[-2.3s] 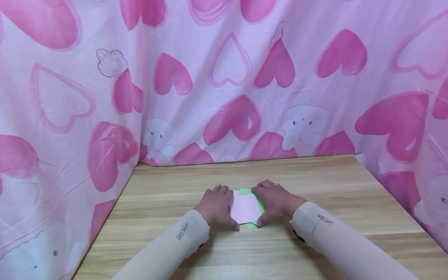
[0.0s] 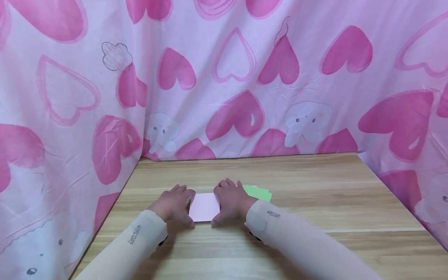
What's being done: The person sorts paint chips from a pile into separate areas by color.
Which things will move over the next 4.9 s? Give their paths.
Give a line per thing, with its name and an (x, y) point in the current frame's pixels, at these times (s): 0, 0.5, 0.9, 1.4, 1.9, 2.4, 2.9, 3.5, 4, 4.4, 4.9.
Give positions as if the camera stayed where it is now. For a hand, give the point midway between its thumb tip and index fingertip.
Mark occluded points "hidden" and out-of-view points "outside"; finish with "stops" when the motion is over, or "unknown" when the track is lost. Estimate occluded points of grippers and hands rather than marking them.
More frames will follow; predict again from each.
green paint chip: (253, 197) (253, 197) (253, 197) (252, 199) (254, 200) (253, 200) (253, 201) (260, 197) (280, 196) (297, 198) (308, 202)
left hand: (194, 211) (194, 210) (213, 204) (241, 200) (246, 201) (245, 201) (245, 202) (252, 199) (272, 197) (289, 200) (301, 206)
right hand: (213, 211) (216, 205) (240, 196) (258, 202) (260, 205) (259, 207) (261, 208) (269, 200) (290, 200) (306, 203) (318, 207)

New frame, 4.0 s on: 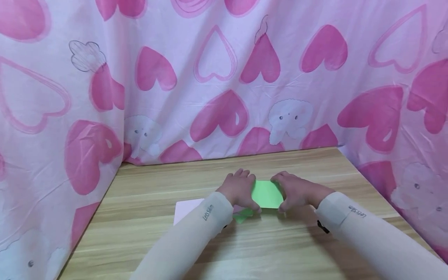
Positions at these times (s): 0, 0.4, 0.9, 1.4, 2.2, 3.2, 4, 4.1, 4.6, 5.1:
green paint chip: (267, 194) (283, 196) (294, 199) (297, 202) stops
left hand: (259, 196) (275, 198) (287, 202) (290, 206) (255, 190) (229, 195) (226, 202) (226, 202) (226, 200) (222, 199)
right hand: (276, 197) (292, 199) (303, 203) (306, 206) (280, 196) (246, 194) (242, 200) (242, 200) (241, 199) (238, 197)

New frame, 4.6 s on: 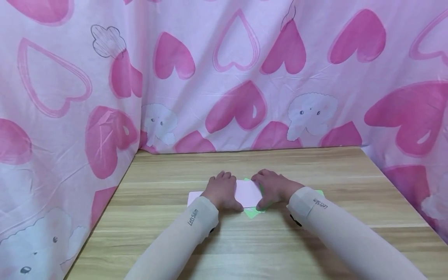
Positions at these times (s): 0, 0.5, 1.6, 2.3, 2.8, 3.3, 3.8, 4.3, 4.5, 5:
pink paint chip: (246, 194) (243, 191) (205, 201) (198, 205) (202, 205) stops
left hand: (240, 195) (236, 194) (198, 205) (192, 209) (195, 206) (214, 198) (235, 194) (245, 195) stops
right hand: (255, 196) (252, 194) (215, 204) (209, 209) (212, 205) (235, 196) (256, 194) (261, 201) stops

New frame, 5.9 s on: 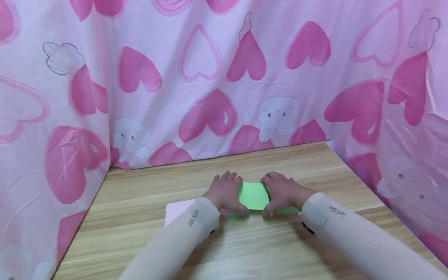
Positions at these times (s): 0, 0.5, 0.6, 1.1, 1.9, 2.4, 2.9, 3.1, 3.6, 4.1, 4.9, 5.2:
green paint chip: (253, 196) (272, 197) (276, 199) (288, 199) (287, 198) stops
left hand: (246, 198) (265, 200) (269, 200) (281, 203) (281, 202) (278, 200) (245, 193) (233, 190) (216, 197) (214, 203) stops
right hand: (264, 198) (282, 201) (285, 201) (298, 203) (297, 202) (291, 199) (267, 199) (258, 198) (240, 198) (231, 201) stops

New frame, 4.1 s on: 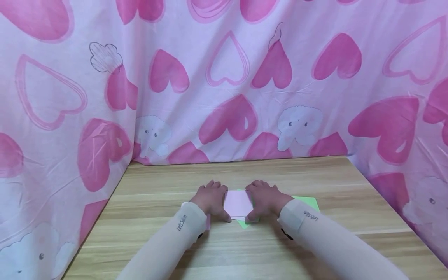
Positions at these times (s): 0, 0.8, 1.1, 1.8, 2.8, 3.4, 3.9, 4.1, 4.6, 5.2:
pink paint chip: (237, 203) (237, 203) (238, 203) (238, 204) (226, 201) (203, 206) (191, 212) stops
left hand: (229, 206) (231, 206) (231, 207) (231, 207) (219, 205) (196, 210) (185, 217) stops
right hand: (247, 207) (247, 209) (247, 208) (248, 208) (236, 205) (214, 208) (202, 215) stops

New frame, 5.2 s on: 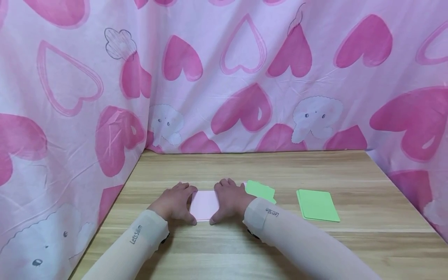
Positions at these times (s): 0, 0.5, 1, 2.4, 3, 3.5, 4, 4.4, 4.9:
green paint chip: (259, 193) (259, 193) (259, 193) (260, 198) (260, 197) (261, 196) (272, 194) (288, 195) (307, 198)
left hand: (196, 208) (213, 200) (233, 192) (252, 199) (252, 198) (253, 197) (263, 195) (277, 196) (297, 200)
right hand: (213, 208) (226, 200) (246, 194) (267, 204) (268, 204) (270, 201) (282, 199) (297, 199) (317, 203)

